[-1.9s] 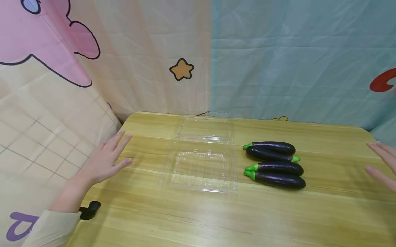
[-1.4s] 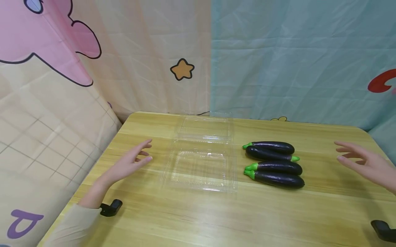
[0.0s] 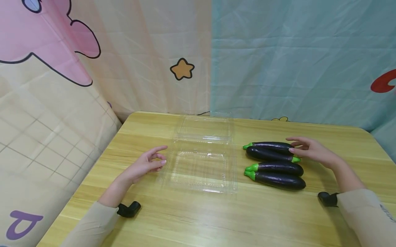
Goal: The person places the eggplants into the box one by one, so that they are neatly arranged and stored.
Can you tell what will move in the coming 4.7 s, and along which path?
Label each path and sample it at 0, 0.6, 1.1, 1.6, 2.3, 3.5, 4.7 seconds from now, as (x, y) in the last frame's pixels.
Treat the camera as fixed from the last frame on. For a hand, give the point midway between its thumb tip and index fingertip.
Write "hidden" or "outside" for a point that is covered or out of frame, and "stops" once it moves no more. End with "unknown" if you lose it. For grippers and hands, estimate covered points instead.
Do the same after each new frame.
purple eggplant with green stem: (271, 146) (271, 146) (271, 145) (274, 141) (272, 137) (239, 143) (203, 149)
right hand: (290, 145) (288, 146) (289, 145) (294, 142) (292, 138) (258, 142) (216, 148)

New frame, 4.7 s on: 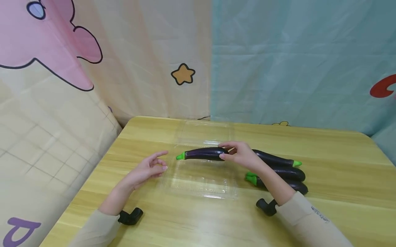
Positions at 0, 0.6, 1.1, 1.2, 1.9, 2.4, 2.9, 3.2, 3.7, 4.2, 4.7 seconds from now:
purple eggplant with green stem: (204, 153) (200, 155) (201, 158) (201, 158) (201, 159) stops
right hand: (217, 152) (212, 154) (211, 156) (211, 157) (212, 161) (211, 160) (216, 155) (228, 155) (259, 156) (287, 167) (301, 178)

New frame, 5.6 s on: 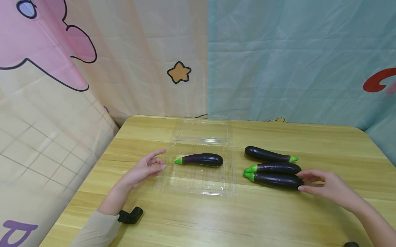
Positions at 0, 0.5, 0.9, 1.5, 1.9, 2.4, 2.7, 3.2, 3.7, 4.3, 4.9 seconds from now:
purple eggplant with green stem: (275, 180) (275, 180) (274, 179) (274, 179) (274, 180) (274, 183) (274, 181) (272, 175) (270, 170) (259, 165) (239, 161)
right hand: (299, 183) (297, 183) (296, 183) (295, 183) (296, 185) (296, 186) (297, 184) (295, 178) (294, 173) (283, 168) (261, 163)

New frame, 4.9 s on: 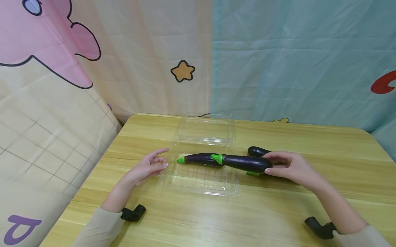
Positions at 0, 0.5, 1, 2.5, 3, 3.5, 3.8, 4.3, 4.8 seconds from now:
purple eggplant with green stem: (243, 163) (225, 161) (210, 162) (201, 169) stops
right hand: (264, 164) (245, 162) (232, 162) (214, 170) (212, 169) (212, 171) (212, 171) (210, 168) (216, 159)

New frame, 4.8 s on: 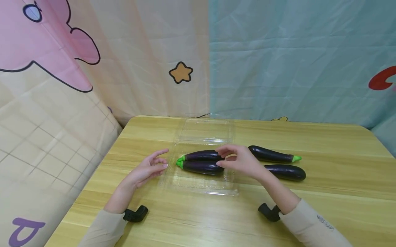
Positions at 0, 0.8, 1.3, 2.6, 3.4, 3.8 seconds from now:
right hand: (215, 159) (257, 154) (280, 157) (304, 167) (299, 170) (297, 172)

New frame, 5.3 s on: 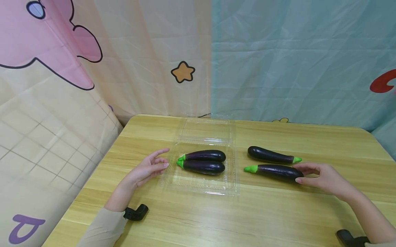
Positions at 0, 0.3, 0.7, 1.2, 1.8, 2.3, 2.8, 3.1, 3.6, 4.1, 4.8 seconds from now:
purple eggplant with green stem: (275, 172) (276, 170) (276, 168) (274, 164) (270, 163) (257, 162) (241, 161) (231, 163) (219, 167) (208, 170) (203, 176)
right hand: (295, 173) (296, 172) (297, 169) (295, 166) (292, 165) (277, 165) (260, 162) (250, 164) (237, 167) (224, 169) (216, 176)

